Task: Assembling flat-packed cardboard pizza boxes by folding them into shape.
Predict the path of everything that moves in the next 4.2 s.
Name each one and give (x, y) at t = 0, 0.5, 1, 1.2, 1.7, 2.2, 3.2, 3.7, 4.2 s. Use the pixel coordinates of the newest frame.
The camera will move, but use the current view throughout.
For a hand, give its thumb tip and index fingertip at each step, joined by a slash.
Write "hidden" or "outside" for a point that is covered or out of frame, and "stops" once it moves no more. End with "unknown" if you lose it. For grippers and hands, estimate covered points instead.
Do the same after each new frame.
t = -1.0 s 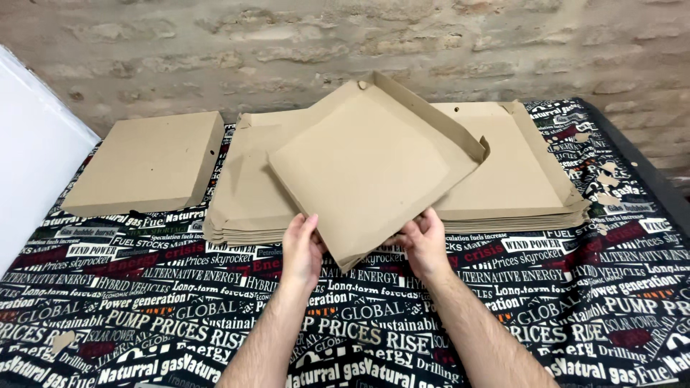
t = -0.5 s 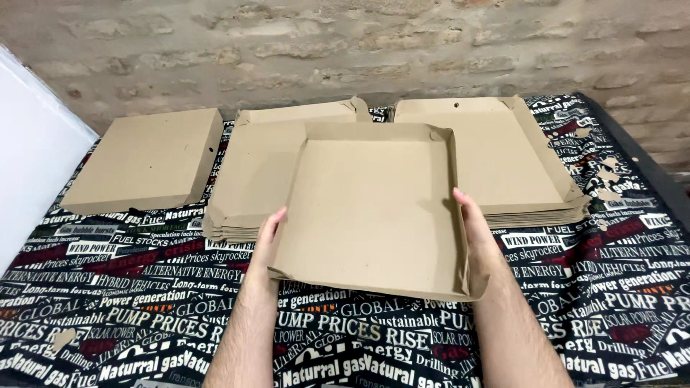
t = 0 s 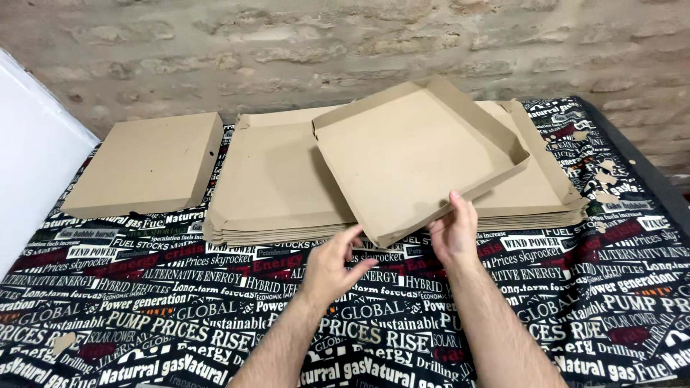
folded cardboard pizza box tray: (418, 160) (406, 159) (399, 163) (386, 175) (305, 194) stops
flat cardboard pizza box lid with hole: (528, 177) (528, 177) (528, 177) (528, 177) (528, 177) (528, 177) (511, 163) (540, 163) (550, 168)
left hand: (376, 260)/(361, 228) (376, 252)/(371, 250) (355, 248)/(353, 245) (335, 254)/(335, 251) (236, 251)/(232, 246) (271, 244)/(272, 227) (419, 240)/(418, 230) (415, 193)/(411, 188) (424, 194)/(424, 191)
right hand: (454, 195)/(453, 196) (439, 201)/(439, 198) (420, 204)/(420, 196) (438, 194)/(441, 187) (444, 195)/(450, 188) (446, 220)/(454, 209) (462, 212)/(461, 208) (482, 187)/(488, 189) (472, 192)/(476, 192)

